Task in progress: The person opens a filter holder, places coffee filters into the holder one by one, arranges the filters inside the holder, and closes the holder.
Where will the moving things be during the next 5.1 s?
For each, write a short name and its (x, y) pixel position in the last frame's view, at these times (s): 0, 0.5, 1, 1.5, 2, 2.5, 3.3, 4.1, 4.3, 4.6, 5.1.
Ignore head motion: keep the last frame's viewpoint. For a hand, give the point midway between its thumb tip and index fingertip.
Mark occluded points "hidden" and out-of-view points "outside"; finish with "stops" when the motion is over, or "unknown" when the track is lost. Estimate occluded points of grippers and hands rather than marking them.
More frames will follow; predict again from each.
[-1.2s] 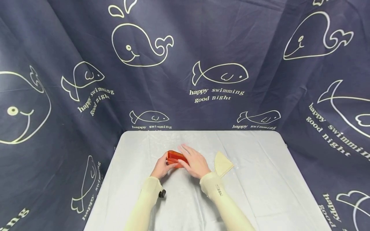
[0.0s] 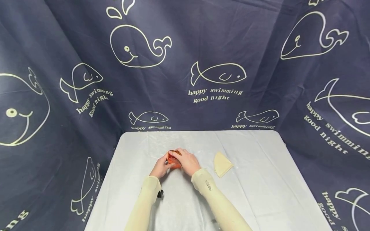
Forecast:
orange filter holder with amber lid: (174, 160) (175, 161) (177, 161) (178, 161) (180, 161) stops
right hand: (178, 158) (178, 156) (181, 155) (186, 154) (191, 152) (197, 151) (204, 151) (212, 151) stops

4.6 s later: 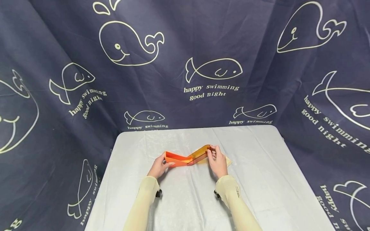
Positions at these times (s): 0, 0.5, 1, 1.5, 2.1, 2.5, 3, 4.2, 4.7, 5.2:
beige paper coffee filter: (228, 162) (228, 162) (228, 162) (218, 160) (219, 160) (219, 158) (220, 156) (222, 142) (222, 139) (219, 137)
right hand: (212, 149) (212, 148) (226, 148) (228, 157) (228, 159) (229, 158) (231, 157) (234, 146) (235, 143) (232, 141)

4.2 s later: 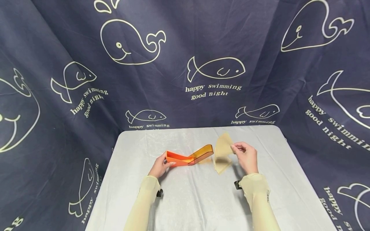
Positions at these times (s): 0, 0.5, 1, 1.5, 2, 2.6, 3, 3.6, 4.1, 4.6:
beige paper coffee filter: (224, 145) (224, 143) (221, 141) (213, 139) (204, 139) (197, 142) (195, 141) (192, 144) (193, 146) (195, 146)
left hand: (178, 160) (178, 160) (178, 160) (176, 151) (187, 145) (200, 136) (197, 137) stops
right hand: (236, 146) (237, 143) (234, 142) (226, 140) (217, 139) (209, 142) (209, 143) (207, 146) (208, 145) (209, 149)

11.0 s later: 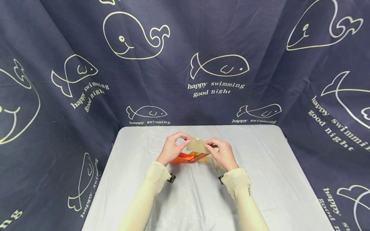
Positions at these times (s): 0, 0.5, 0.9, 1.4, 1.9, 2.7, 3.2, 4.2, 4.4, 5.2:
beige paper coffee filter: (197, 145) (194, 145) (188, 144) (182, 146) (181, 149) (178, 154) stops
left hand: (194, 140) (176, 143) (172, 149) (176, 156) stops
right hand: (208, 145) (206, 145) (200, 145) (194, 146) (191, 149) (188, 154) (187, 156) stops

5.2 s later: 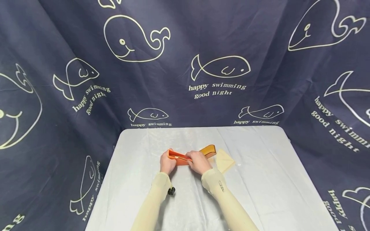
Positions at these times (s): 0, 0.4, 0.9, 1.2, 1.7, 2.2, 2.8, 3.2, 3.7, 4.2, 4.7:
orange filter holder with amber lid: (180, 159) (184, 159) (191, 159) stops
beige paper coffee filter: (224, 160) (224, 160) (224, 160) (224, 160) (224, 160) (224, 160) (224, 160) (227, 157) (231, 143) (223, 143) (210, 149)
left hand: (176, 160) (177, 161) (178, 149) (191, 151) (215, 170) (215, 172) (213, 171) (211, 169) (204, 158) (201, 151) (204, 143)
right hand: (190, 161) (195, 155) (224, 148) (235, 153) (233, 159) (232, 160) (234, 159) (236, 154) (241, 143) (233, 142) (219, 148)

